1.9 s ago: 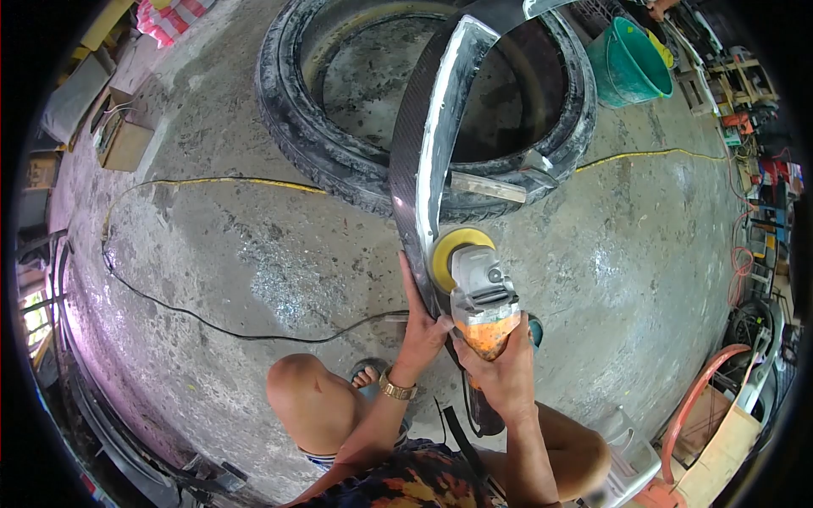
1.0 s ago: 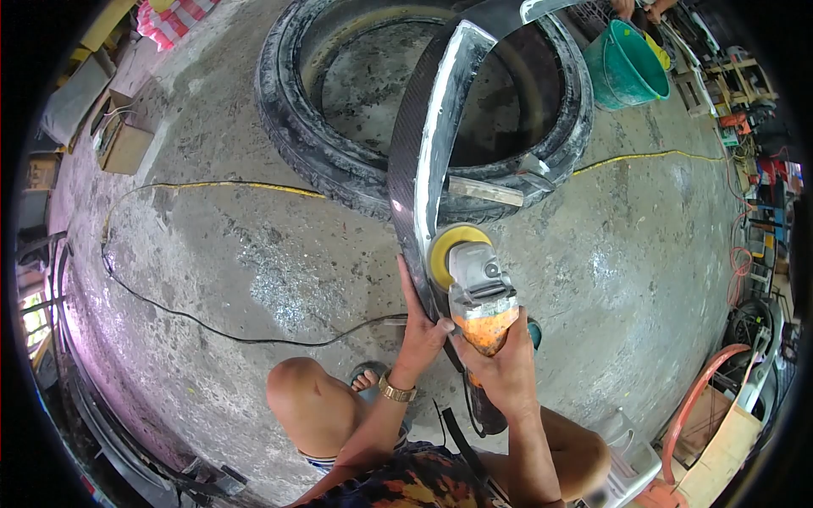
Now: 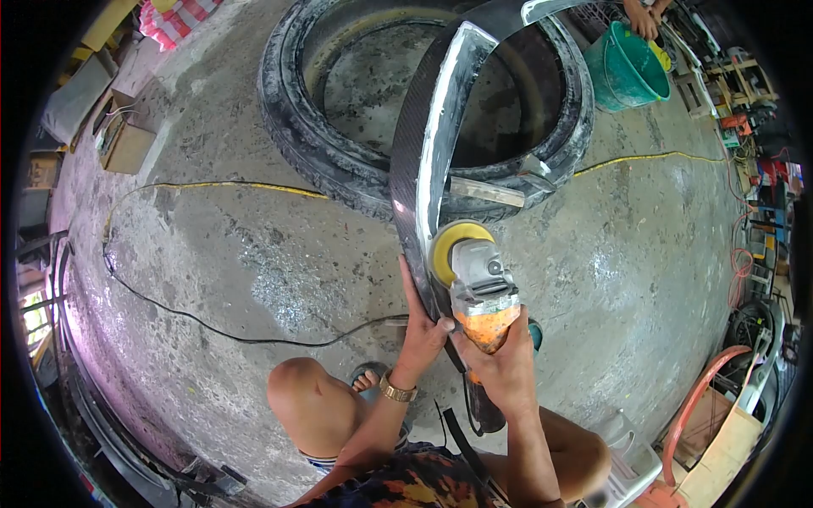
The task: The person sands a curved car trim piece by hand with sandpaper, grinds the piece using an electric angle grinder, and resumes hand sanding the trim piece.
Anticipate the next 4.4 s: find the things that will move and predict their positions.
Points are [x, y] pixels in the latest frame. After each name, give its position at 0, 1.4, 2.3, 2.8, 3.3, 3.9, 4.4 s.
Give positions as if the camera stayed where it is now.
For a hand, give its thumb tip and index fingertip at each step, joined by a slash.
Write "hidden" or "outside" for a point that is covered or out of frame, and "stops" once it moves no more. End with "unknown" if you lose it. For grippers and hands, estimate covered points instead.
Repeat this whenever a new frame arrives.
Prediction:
right hand: [457, 336]/[489, 310] [457, 325]/[493, 298] [464, 336]/[499, 312] [462, 339]/[503, 320] stops

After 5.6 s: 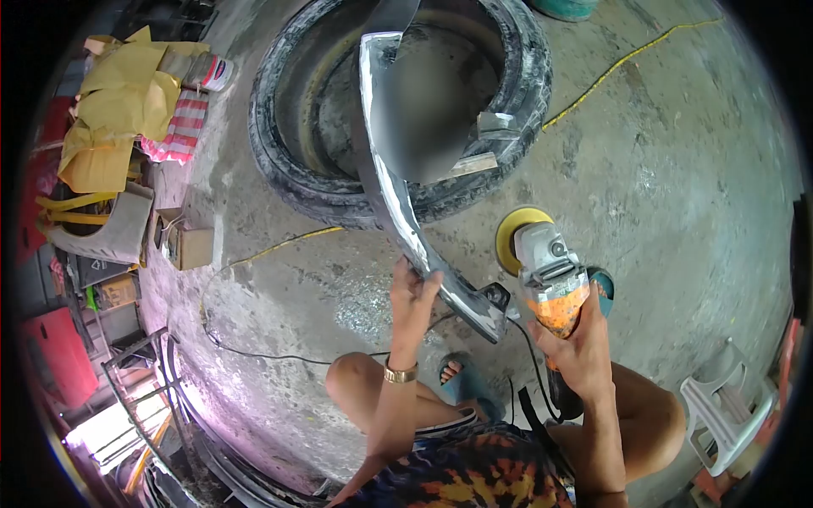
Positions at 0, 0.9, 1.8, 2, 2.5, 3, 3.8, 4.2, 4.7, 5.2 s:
orange angle grinder with yellow disc: [556, 302] [531, 314] [482, 293] [479, 291] [468, 290] [465, 289] [472, 289] [466, 291] [466, 283] [489, 283]
curved black and white car trim piece: [373, 127] [397, 113] [382, 121] stops
left hand: [438, 271]/[419, 250] [406, 249]/[416, 242] [447, 297]/[382, 238] [455, 292]/[379, 239] stops
right hand: [531, 322]/[564, 299] [510, 330]/[522, 295] [460, 312]/[481, 272] [454, 310]/[480, 274] [449, 309]/[468, 270] [442, 310]/[464, 271] [449, 311]/[468, 271] [444, 310]/[471, 277] [444, 305]/[463, 265] [462, 302]/[489, 267]

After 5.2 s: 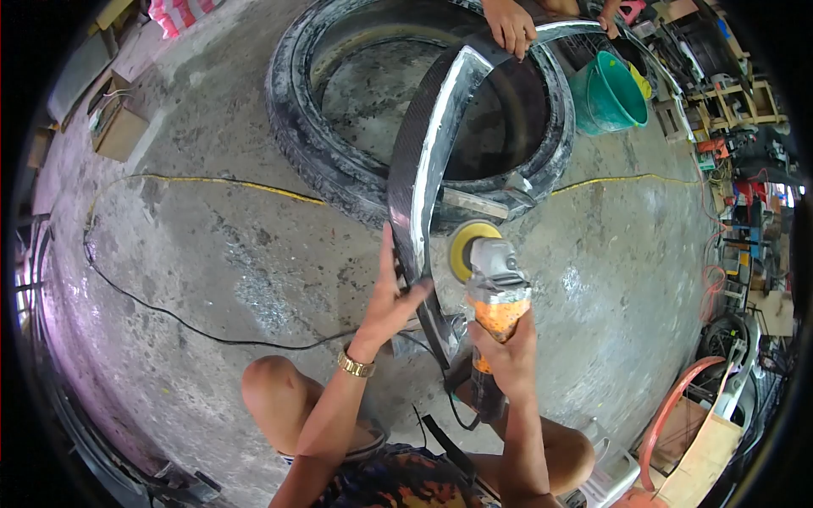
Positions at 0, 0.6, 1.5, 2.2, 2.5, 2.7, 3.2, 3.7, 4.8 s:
orange angle grinder with yellow disc: [498, 314] [546, 356] [542, 355] [545, 354] [545, 355] [558, 346] [605, 407] hidden hidden
curved black and white car trim piece: [432, 122] [424, 124] [410, 122] [432, 128] [440, 104] stops
left hand: [441, 286]/[384, 223] [434, 325]/[392, 282] [411, 289]/[395, 297] [413, 338]/[443, 326] [448, 402]/[464, 395] [462, 449]/[472, 430] outside unknown
right hand: [471, 323]/[496, 300] [527, 363]/[545, 340] [527, 364]/[542, 349] [533, 363]/[545, 354] [533, 362]/[545, 351] [543, 351]/[552, 331] [610, 391]/[583, 371] unknown

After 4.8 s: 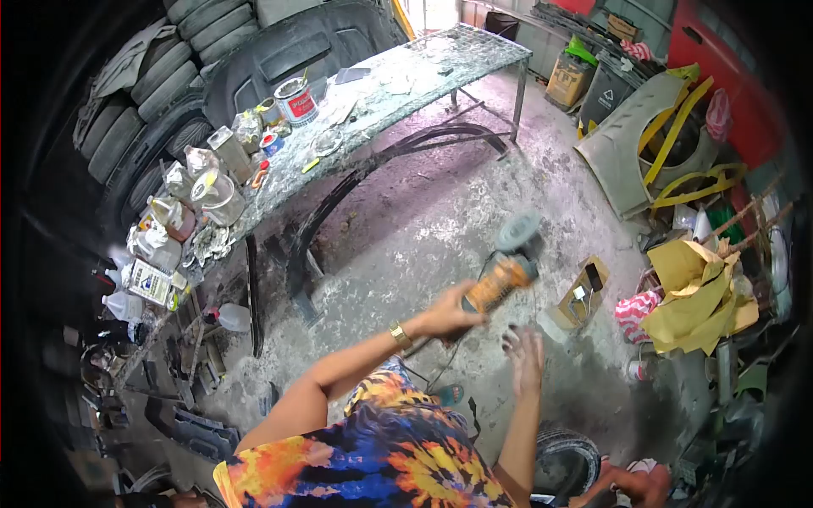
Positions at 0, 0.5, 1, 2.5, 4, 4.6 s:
orange angle grinder with yellow disc: [498, 279] [382, 96] [373, 95] hidden hidden hidden
gray sandpaper sheet: [443, 485] [443, 485] [443, 485] [443, 485] hidden [439, 504]
left hand: [481, 315]/[475, 282] [388, 108]/[375, 106] [387, 105]/[382, 98] [396, 378]/[391, 375] [440, 471]/[440, 465] [440, 497]/[439, 495]
right hand: [530, 334]/[526, 323] [491, 365]/[490, 370] [440, 331]/[443, 348] [412, 502]/[412, 502] [465, 487]/[466, 482] [466, 496]/[467, 494]

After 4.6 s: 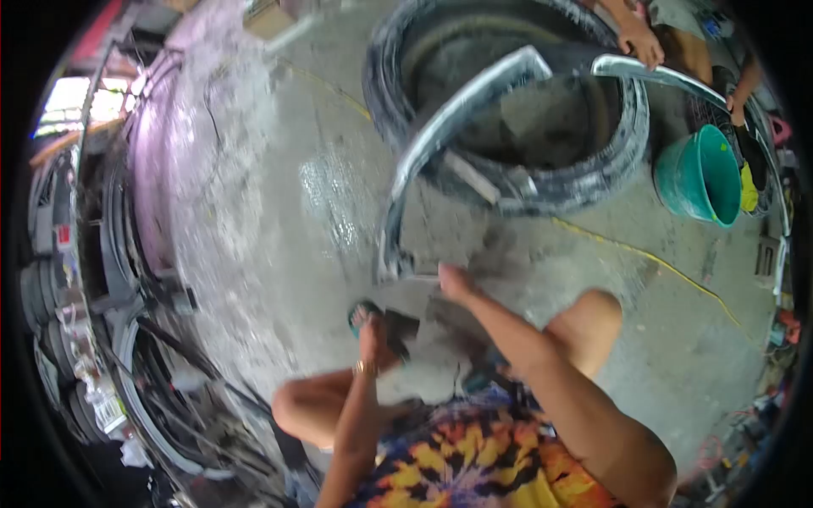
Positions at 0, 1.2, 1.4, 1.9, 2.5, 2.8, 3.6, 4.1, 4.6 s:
gray sandpaper sheet: [398, 330] [438, 313] [444, 315] [445, 238] [336, 114] [336, 135] [455, 199] [464, 190] [412, 166]
long wooden sanding block: [471, 178] [471, 178] [471, 178] [471, 178] [471, 178] [466, 173] [479, 194] [486, 211] [467, 179]
small thin stick: [426, 276] [475, 283] [476, 274] [478, 252] stops
left hand: [381, 317]/[379, 317] [427, 310]/[420, 305] [434, 312]/[425, 302] [427, 225]/[427, 199] [322, 115]/[314, 106] [323, 139]/[323, 135] [425, 163]/[466, 157] [471, 199]/[447, 151] [387, 140]/[430, 131]
right hand: [440, 274]/[440, 270] [498, 285]/[496, 281] [524, 308]/[514, 290] outside/[536, 504] [503, 250]/[513, 227] [465, 177]/[468, 160] [468, 210]/[481, 174] [468, 208]/[480, 178] [457, 184]/[468, 149]

